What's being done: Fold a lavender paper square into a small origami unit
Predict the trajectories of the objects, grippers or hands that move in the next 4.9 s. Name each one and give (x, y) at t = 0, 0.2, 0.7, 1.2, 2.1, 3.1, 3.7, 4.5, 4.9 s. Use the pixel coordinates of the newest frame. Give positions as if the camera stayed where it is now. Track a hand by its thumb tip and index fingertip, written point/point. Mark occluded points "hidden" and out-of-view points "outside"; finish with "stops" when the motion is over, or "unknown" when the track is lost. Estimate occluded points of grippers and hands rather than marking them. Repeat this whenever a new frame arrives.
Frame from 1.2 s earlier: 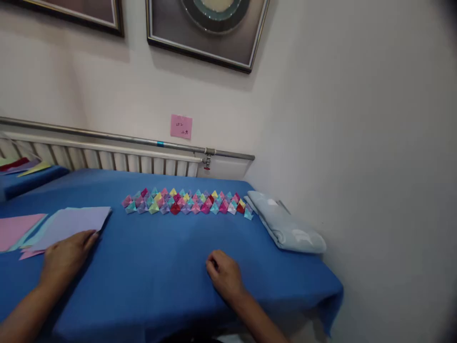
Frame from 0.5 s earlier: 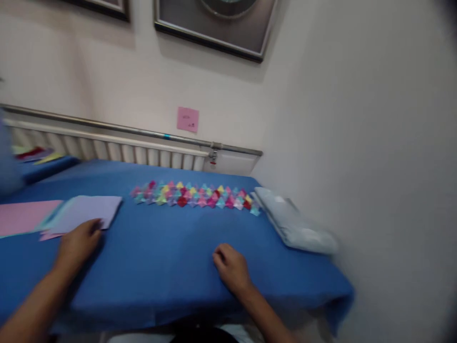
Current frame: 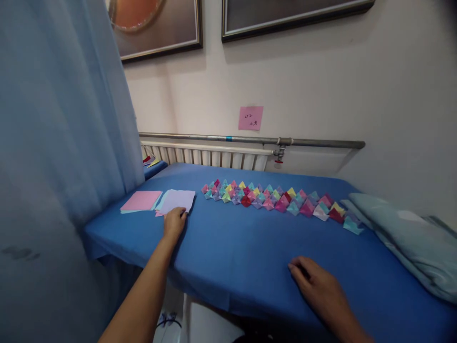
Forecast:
lavender paper square: (177, 201) (176, 200) (177, 200) (171, 201) (275, 284) (264, 261) (265, 250) (268, 257) (274, 259)
left hand: (187, 211)/(185, 209) (186, 210)/(184, 207) (179, 205)/(176, 206) (173, 205)/(177, 211) (238, 290)/(245, 297) (236, 285)/(239, 273) (241, 272)/(234, 249) (248, 298)/(274, 290) (228, 292)/(241, 279)
right hand: (289, 263)/(289, 271) (289, 262)/(289, 270) (289, 263)/(289, 271) (290, 263)/(289, 270) (313, 307)/(288, 283) (291, 294)/(281, 277) (285, 281)/(280, 262) (283, 288)/(279, 291) (289, 287)/(279, 280)

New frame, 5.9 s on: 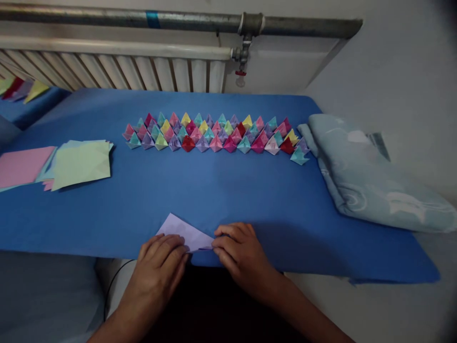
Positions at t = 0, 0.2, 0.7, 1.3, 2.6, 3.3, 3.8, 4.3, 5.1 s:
lavender paper square: (184, 234) (184, 233) (184, 233) (184, 235) (180, 234) (204, 249) (204, 241) (204, 235) (204, 231)
left hand: (183, 254)/(191, 249) (184, 252)/(188, 253) (184, 247)/(183, 251) (169, 256)/(193, 244) (175, 261)/(187, 248) (184, 249)/(197, 244) (189, 256)/(202, 249) (192, 251)/(200, 246) (195, 240)/(192, 241)
right hand: (217, 246)/(212, 248) (215, 243)/(214, 245) (215, 238)/(217, 245) (217, 238)/(214, 237) (210, 247)/(197, 238) (197, 216)/(192, 216) (225, 272)/(211, 258) (228, 252)/(222, 253) (229, 243)/(231, 250)

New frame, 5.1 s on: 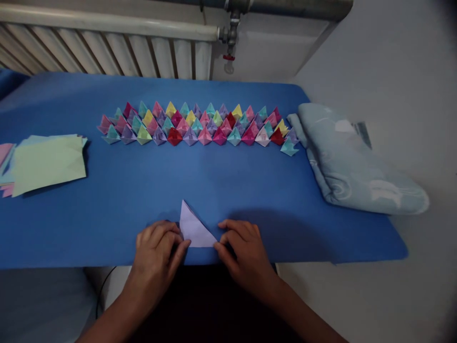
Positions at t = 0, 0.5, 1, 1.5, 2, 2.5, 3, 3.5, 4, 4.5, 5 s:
lavender paper square: (194, 230) (196, 227) (194, 229) (190, 233) (188, 235) (183, 249) (172, 274) (164, 290) (166, 316) (181, 309) (185, 284)
left hand: (185, 240)/(182, 241) (176, 247)/(201, 232) (178, 244)/(195, 231) (156, 265)/(163, 250) (170, 282)/(168, 283) (166, 279)/(171, 275) (161, 287)/(160, 282) (144, 302)/(151, 298) (153, 298)/(156, 305) (160, 312)/(163, 310) (159, 298)/(169, 253)
right hand: (220, 240)/(223, 246) (225, 244)/(208, 237) (211, 254)/(206, 241) (210, 262)/(198, 255) (202, 264)/(195, 257) (208, 275)/(197, 270) (202, 297)/(191, 288) (177, 342)/(161, 332) (173, 311)/(157, 328) (177, 310)/(188, 252) (182, 265)/(186, 260)

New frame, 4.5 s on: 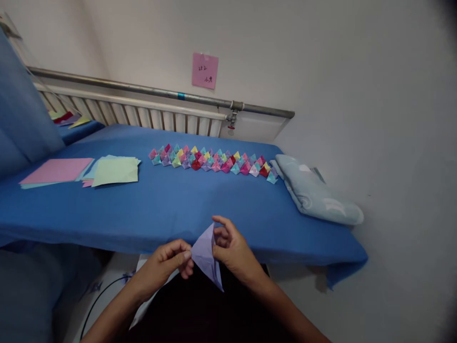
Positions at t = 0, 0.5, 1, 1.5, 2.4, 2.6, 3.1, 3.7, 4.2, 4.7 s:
lavender paper square: (206, 254) (210, 236) (201, 232) (201, 237) (197, 242) (193, 238) (195, 244) (199, 231) stops
left hand: (194, 252)/(192, 261) (200, 231)/(199, 222) (190, 231)/(192, 212) (195, 232)/(197, 220) (197, 233)/(195, 238) (192, 231)/(191, 239) (190, 230)/(189, 244) (188, 224)/(189, 227) (184, 235)/(194, 234) (188, 238)/(192, 230)
right hand: (206, 249)/(211, 221) (209, 225)/(210, 225) (208, 223)/(200, 219) (212, 231)/(196, 219) (209, 237)/(192, 227) (213, 231)/(206, 215) (203, 232)/(202, 238) (207, 224)/(203, 218) (208, 239)/(202, 230) (208, 238)/(203, 230)

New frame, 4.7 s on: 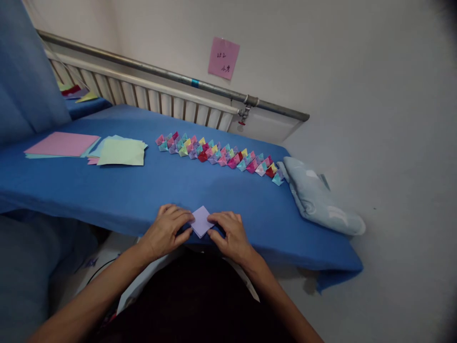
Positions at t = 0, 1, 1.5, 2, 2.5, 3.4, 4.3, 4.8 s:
left hand: (190, 227)/(195, 220) (193, 217)/(193, 219) (191, 214)/(188, 216) (190, 212)/(188, 213) (189, 219)/(201, 218) (191, 227)/(193, 223) (190, 218)/(190, 219) (189, 214)/(187, 218)
right hand: (210, 230)/(206, 221) (209, 222)/(206, 221) (212, 217)/(213, 223) (211, 217)/(214, 223) (217, 219)/(216, 216) (201, 224)/(197, 222) (202, 219)/(200, 221) (202, 215)/(202, 221)

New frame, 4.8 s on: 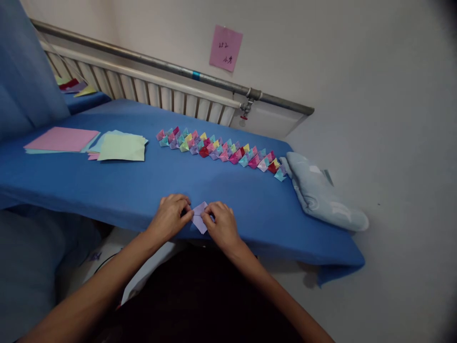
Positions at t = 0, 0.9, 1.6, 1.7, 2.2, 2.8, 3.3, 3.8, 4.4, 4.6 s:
lavender paper square: (200, 217) (202, 218) (199, 217) (200, 218) (201, 217) (206, 201) (211, 205) (206, 216) (206, 214) (206, 212)
left hand: (191, 210)/(189, 213) (189, 219)/(203, 216) (182, 228)/(197, 218) (183, 226)/(196, 218) (199, 207)/(209, 202) (202, 200)/(192, 199) (208, 207)/(205, 201) (199, 213)/(202, 214) (196, 218)/(199, 217) (197, 213)/(196, 216)
right hand: (204, 210)/(204, 216) (205, 214)/(197, 210) (204, 213)/(201, 203) (204, 213)/(201, 203) (209, 214)/(210, 199) (231, 206)/(231, 199) (211, 208)/(207, 206) (212, 217)/(206, 213) (215, 220)/(211, 220) (215, 215)/(213, 218)

